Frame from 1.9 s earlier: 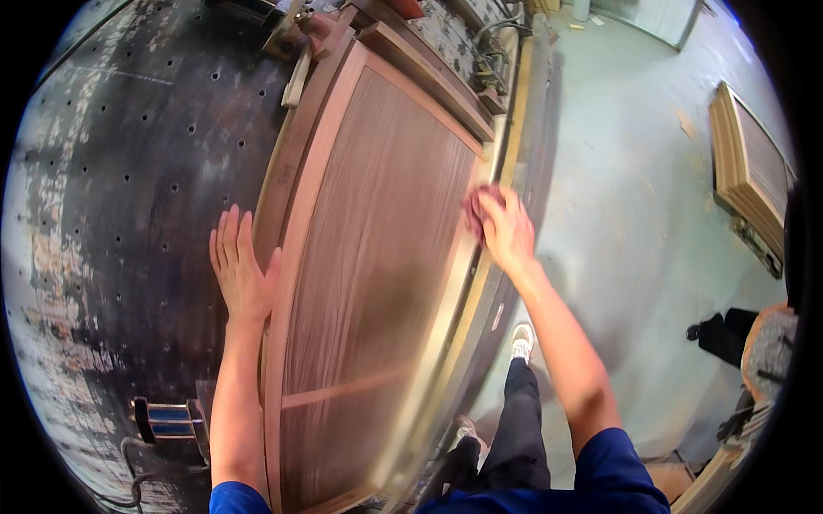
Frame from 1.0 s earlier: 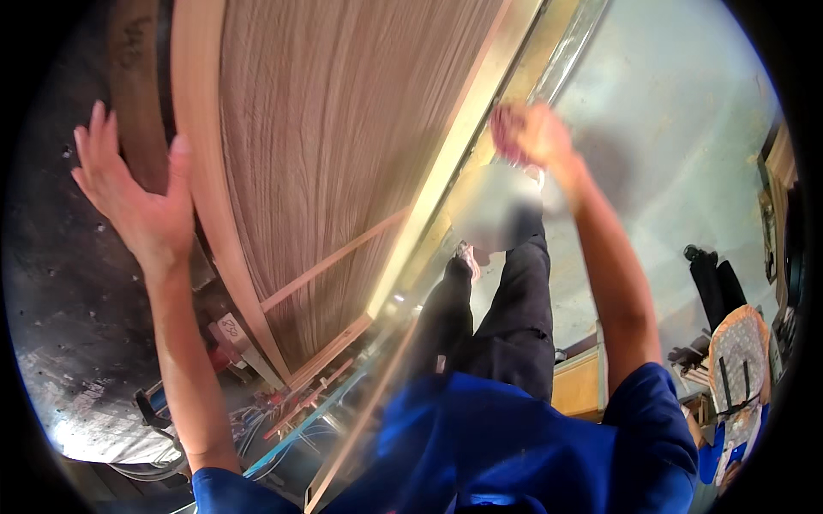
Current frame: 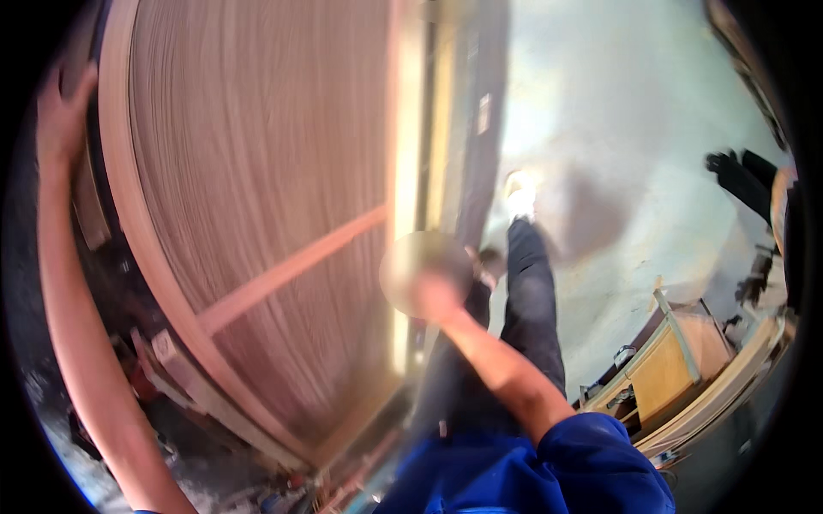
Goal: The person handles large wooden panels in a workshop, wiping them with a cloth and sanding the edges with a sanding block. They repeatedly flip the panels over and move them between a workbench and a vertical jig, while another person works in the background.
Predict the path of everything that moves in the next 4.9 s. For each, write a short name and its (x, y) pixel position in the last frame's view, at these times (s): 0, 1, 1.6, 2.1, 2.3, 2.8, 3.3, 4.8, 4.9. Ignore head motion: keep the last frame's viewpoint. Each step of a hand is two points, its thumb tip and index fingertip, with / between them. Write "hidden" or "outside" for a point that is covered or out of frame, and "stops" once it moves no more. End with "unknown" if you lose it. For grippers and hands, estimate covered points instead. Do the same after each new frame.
dark red cloth: (424, 276) (590, 450) (622, 477) (602, 486) (588, 497) (610, 477) (609, 475) hidden hidden
right hand: (413, 292)/(414, 286) (590, 458)/(602, 435) (617, 482)/(624, 473) (599, 487)/(600, 490) (586, 497)/(583, 503) (612, 475)/(615, 473) (608, 473)/(610, 471) outside outside

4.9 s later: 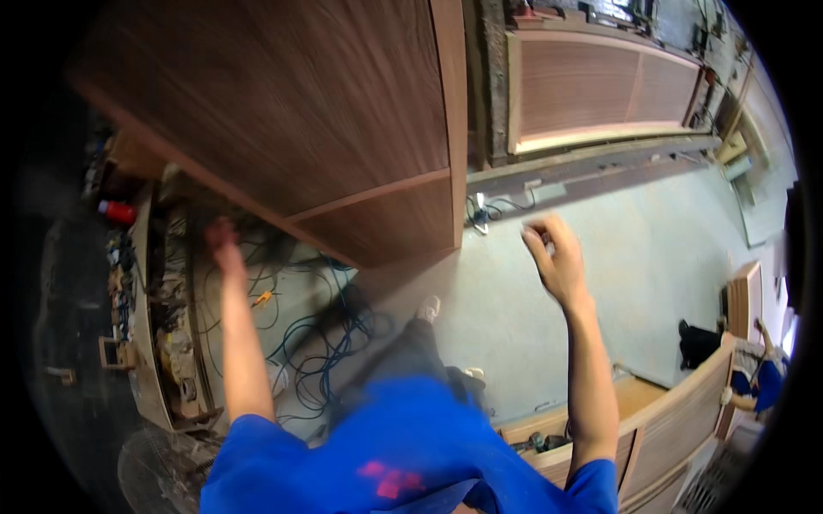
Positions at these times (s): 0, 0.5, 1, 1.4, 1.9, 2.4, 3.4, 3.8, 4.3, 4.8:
large framed wooden panel: (328, 148) (327, 158) (272, 142) (303, 86) (559, 112) (611, 170) (599, 207) (639, 193) (639, 188) (638, 186)
left hand: (228, 228)/(226, 222) (227, 194)/(219, 191) (243, 249)/(236, 250) (203, 198)/(194, 203) outside (600, 64)/(578, 76) (613, 104)/(606, 112) (604, 111)/(597, 121) (591, 117)/(587, 129) (594, 116)/(589, 127)
right hand: (531, 230)/(533, 225) (452, 66)/(440, 78) (444, 157)/(455, 158) (533, 161)/(517, 152) (604, 263)/(593, 255) (669, 240)/(650, 238) (692, 214)/(682, 223) (696, 208)/(685, 218) (686, 187)/(683, 200) (690, 206)/(686, 213)

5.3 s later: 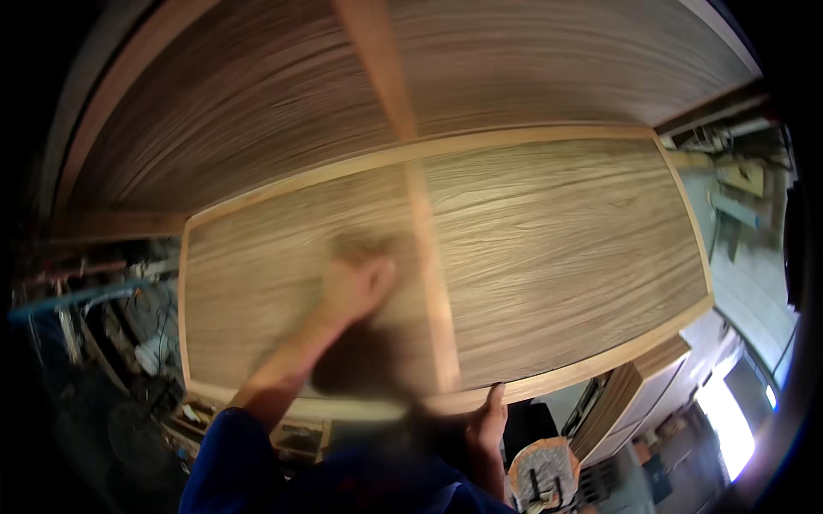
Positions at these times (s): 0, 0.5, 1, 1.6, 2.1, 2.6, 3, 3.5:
large framed wooden panel: (418, 270) (395, 123) (406, 70) (394, 94) (399, 80) (449, 41) stops
left hand: (392, 268)/(381, 274) (432, 471)/(433, 462) (365, 449)/(363, 443) (229, 295)/(228, 278) (160, 131)/(184, 130) (315, 319)/(308, 313) (670, 284)/(666, 260) unknown
right hand: (498, 387)/(486, 378) (597, 251)/(579, 206) (540, 59)/(551, 46) (560, 40)/(556, 36) (537, 24)/(560, 36) (515, 360)/(512, 362) (673, 346)/(671, 346) (675, 339)/(674, 337)

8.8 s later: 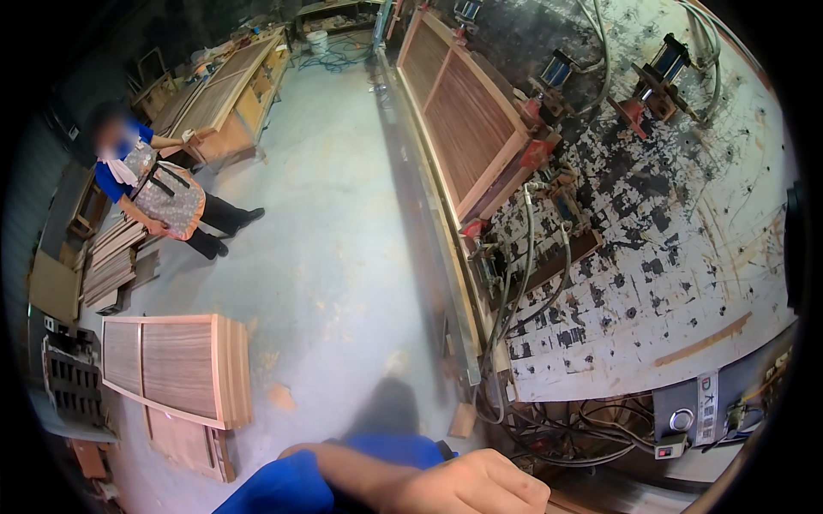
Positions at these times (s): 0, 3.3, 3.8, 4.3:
left hand: outside (520, 477)/(515, 474) (509, 469)/(503, 466) (410, 306)/(412, 313)

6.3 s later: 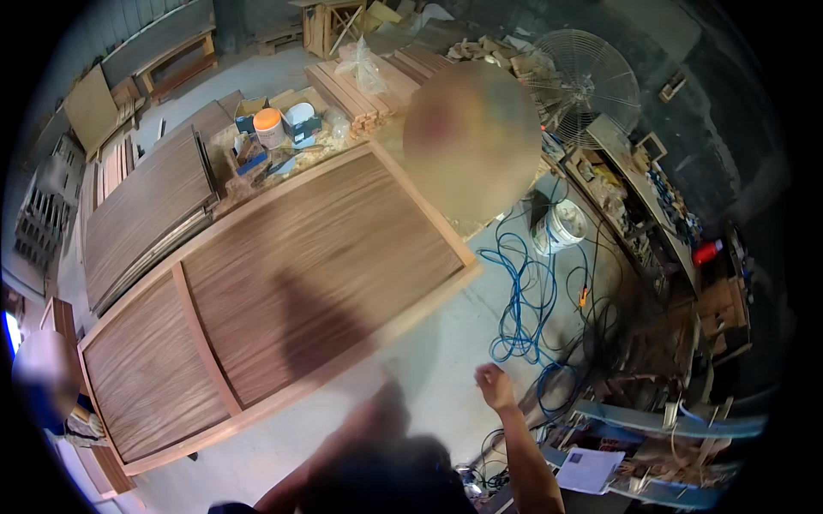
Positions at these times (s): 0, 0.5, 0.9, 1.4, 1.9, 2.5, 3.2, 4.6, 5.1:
dark red cloth: (433, 126) (433, 126) (430, 168) (440, 263) (468, 363) (481, 470) outside outside outside
metal putty scraper: hidden (294, 139) (294, 139) (294, 139) (368, 235) (507, 445) outside outside outside
left hand: (397, 413)/(390, 406) (392, 275)/(391, 278) (421, 184)/(417, 183) (416, 246)/(391, 257) (445, 362)/(416, 371) (489, 455)/(460, 470) outside outside outside
right hand: (478, 375)/(480, 372) (439, 143)/(446, 121) (439, 153)/(429, 156) (318, 149)/(311, 145) (389, 237)/(395, 235) (482, 415)/(475, 408) (472, 505)/(464, 498) outside outside

